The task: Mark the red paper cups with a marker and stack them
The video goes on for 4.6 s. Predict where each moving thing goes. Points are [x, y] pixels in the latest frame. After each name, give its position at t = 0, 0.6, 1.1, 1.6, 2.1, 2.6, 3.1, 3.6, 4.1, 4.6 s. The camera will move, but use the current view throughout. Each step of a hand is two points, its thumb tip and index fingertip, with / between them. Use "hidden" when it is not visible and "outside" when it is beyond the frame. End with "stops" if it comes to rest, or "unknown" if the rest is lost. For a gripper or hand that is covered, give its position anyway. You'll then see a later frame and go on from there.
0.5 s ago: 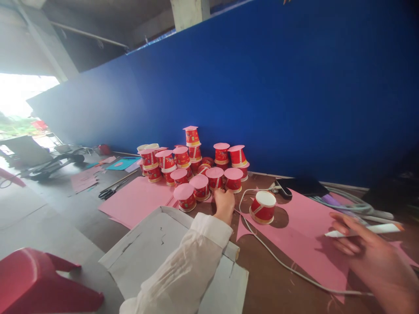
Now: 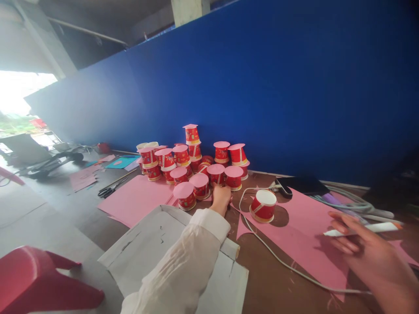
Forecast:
white marker with orange end: [365, 229] [366, 229] [363, 229] [360, 229] [361, 229] [365, 230] [357, 235] [389, 239] [369, 235] [368, 235]
red cup with round pink lid: [185, 195] [185, 195] [185, 195] [185, 195] [186, 196] [199, 181] [330, 196] [362, 200] [343, 200] [345, 198]
left hand: [230, 187]/[223, 181] [231, 188]/[227, 183] [203, 176]/[203, 172] [197, 193]/[178, 171] [190, 196]/[173, 174] [213, 183]/[185, 153] [349, 206]/[296, 157] [328, 202]/[330, 216] [316, 205]/[322, 209] [317, 203]/[322, 207]

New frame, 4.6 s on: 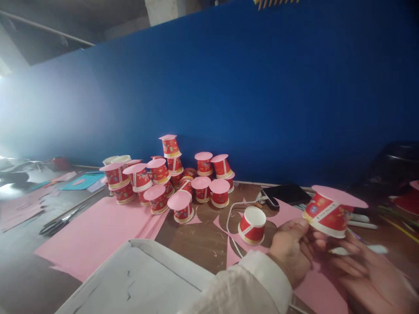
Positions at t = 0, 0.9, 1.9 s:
white marker with orange end: [357, 250] [387, 261] [367, 253]
red cup with round pink lid: [331, 211] [314, 208] [317, 203]
left hand: [306, 219]/[311, 224] [306, 218]/[302, 219] [318, 228]/[323, 233]
right hand: [335, 235]/[343, 236] [360, 242]/[351, 226] [340, 230]/[335, 224]

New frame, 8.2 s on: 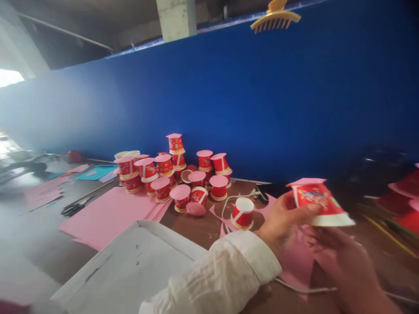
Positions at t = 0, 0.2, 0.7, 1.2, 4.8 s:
white marker with orange end: hidden [333, 222] [350, 236] [355, 239] hidden
red cup with small pink lid: [317, 202] [301, 195] [298, 199] [316, 201] [196, 166]
left hand: [323, 207]/[315, 195] [301, 197]/[295, 194] [301, 206]/[294, 198] [287, 197]/[292, 195] [202, 193]/[205, 194]
right hand: [318, 222]/[321, 223] [325, 220]/[322, 214] [324, 216]/[321, 214] [325, 221]/[333, 222] unknown

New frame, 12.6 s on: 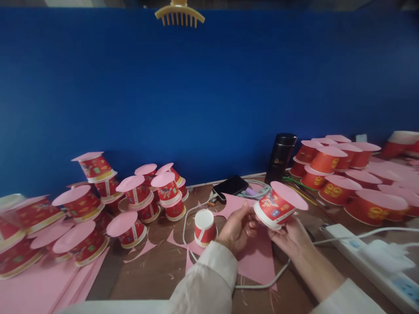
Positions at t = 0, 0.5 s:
white-rimmed red cup with wide pink lid: [278, 206] [259, 191]
right hand: [273, 211]/[283, 215] [268, 202]/[270, 205]

